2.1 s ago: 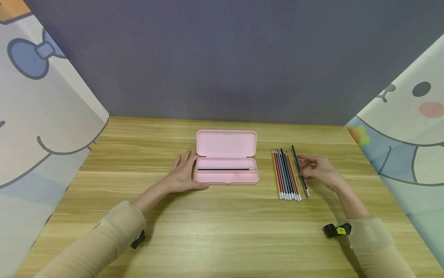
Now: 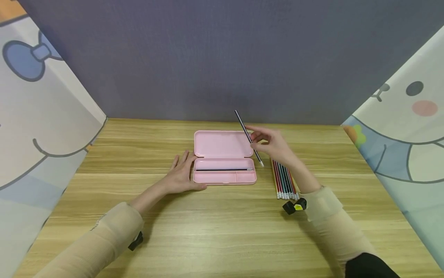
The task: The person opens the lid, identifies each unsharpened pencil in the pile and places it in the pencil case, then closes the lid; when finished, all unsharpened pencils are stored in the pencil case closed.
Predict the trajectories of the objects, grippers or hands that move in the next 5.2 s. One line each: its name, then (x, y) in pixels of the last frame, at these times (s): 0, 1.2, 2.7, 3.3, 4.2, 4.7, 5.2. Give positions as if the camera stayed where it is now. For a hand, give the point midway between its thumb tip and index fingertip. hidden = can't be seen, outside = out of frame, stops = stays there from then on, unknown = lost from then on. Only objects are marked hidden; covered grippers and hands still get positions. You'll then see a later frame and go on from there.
dark blue striped pencil: (249, 138) (223, 156) (224, 167) stops
right hand: (249, 137) (222, 158) (226, 164) (229, 163) (261, 158) (286, 158) (291, 162)

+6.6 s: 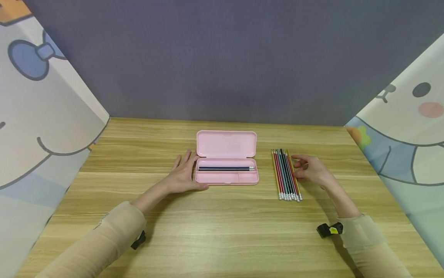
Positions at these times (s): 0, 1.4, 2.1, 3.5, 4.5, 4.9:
yellow pencil: (294, 175) (299, 168) (290, 154) (260, 138) (234, 143) (226, 153)
right hand: (296, 167) (301, 161) (291, 146) (260, 136) (233, 143) (223, 154)

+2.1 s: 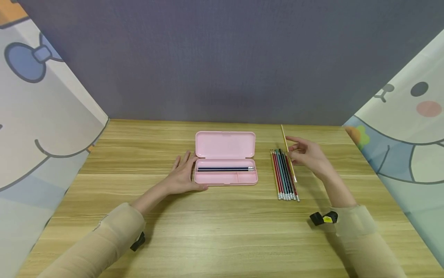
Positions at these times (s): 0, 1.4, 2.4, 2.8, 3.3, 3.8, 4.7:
yellow pencil: (289, 154) (259, 139) (233, 144) (224, 154) (222, 160) (225, 164) (225, 166)
right hand: (289, 146) (258, 136) (232, 144) (222, 154) (218, 161) (220, 164) (223, 163)

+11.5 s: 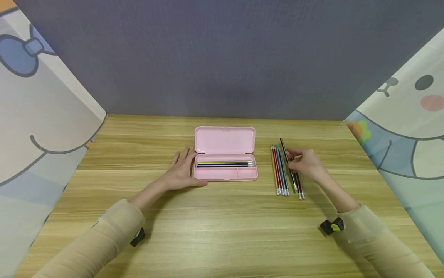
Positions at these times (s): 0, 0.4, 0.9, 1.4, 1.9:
black and silver striped pencil: (289, 165) (284, 158) (272, 149) (255, 141) (236, 139)
right hand: (290, 158) (286, 152) (273, 144) (254, 137) (234, 137)

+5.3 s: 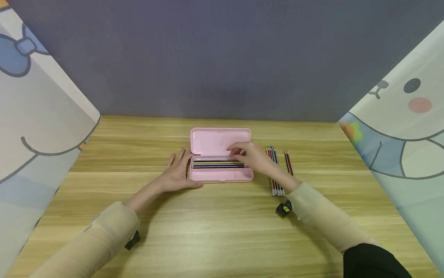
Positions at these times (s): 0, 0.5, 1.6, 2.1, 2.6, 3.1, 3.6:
right hand: (228, 155) (247, 154) (277, 158) (280, 162) stops

